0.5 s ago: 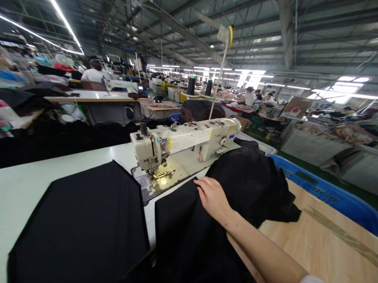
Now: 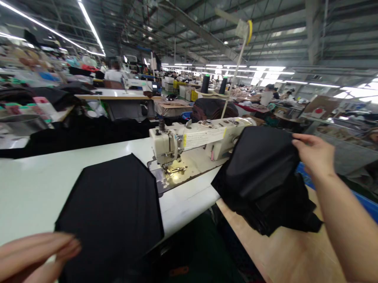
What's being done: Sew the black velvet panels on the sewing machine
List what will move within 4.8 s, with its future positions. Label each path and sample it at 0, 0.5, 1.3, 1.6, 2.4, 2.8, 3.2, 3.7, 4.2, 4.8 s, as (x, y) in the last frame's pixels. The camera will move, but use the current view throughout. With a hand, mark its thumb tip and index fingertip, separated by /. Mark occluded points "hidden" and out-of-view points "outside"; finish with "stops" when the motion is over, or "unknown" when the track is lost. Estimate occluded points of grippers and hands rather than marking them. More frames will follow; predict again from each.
black velvet panel: (112, 216) (115, 218) (107, 243) (108, 226) (124, 233) (151, 219) (158, 214) (158, 213) (158, 214) (159, 206)
black velvet panel: (261, 164) (255, 186) (262, 187) stops
right hand: (297, 132)/(291, 134) (232, 168)/(228, 158) (176, 252)/(169, 263) (148, 188)/(147, 193) (159, 191)/(157, 192) (187, 182)/(185, 180) (192, 178)/(191, 175) (193, 177)/(192, 174) (193, 177)/(193, 174) (193, 173)/(194, 173)

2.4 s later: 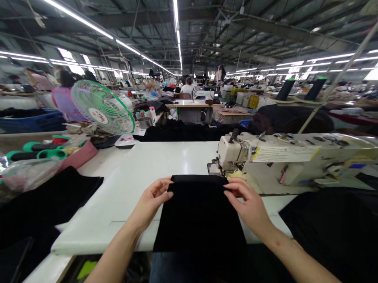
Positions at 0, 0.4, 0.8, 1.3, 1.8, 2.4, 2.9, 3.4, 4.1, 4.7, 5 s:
black velvet panel: (199, 214) (223, 215) (233, 214) (233, 214) (232, 214) (240, 206) (237, 207) (207, 216) (212, 212) (216, 207) (221, 200)
left hand: (174, 194)/(174, 186) (191, 190)/(195, 187) (196, 187)/(195, 188) (198, 185)/(195, 187) (198, 183)/(193, 184) (195, 183)/(184, 181) (190, 186)/(179, 184) (206, 164)/(207, 164) (220, 177)/(220, 175) (221, 173)/(221, 168) (234, 227)/(242, 226)
right hand: (227, 192)/(224, 191) (259, 195)/(252, 191) (267, 193)/(261, 188) (267, 192)/(263, 188) (267, 192)/(263, 188) (271, 188)/(268, 189) (268, 191)/(264, 183) (245, 226)/(247, 224) (247, 234)/(239, 237) (249, 232)/(239, 231) (253, 236)/(237, 227)

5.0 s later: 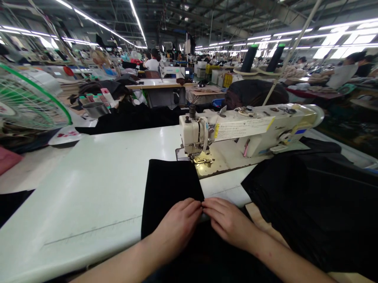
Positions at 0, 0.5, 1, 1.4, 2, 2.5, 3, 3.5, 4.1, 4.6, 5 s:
black velvet panel: (171, 195) (168, 167) (164, 151) (162, 149) (147, 149) stops
black velvet panel: (310, 200) (310, 200) (310, 200) (310, 200) (309, 198) (205, 195) (172, 120) (176, 212) (177, 195) (187, 200) (189, 199)
left hand: (196, 213)/(204, 209) (191, 188)/(197, 185) (186, 164)/(191, 162) (185, 161)/(187, 153) (215, 230)/(225, 191) (174, 179)/(174, 180) unknown
right hand: (213, 216)/(199, 212) (202, 186)/(193, 184) (201, 176)/(193, 169) (277, 176)/(269, 168) (251, 203)/(246, 202) (233, 218)/(225, 197) unknown

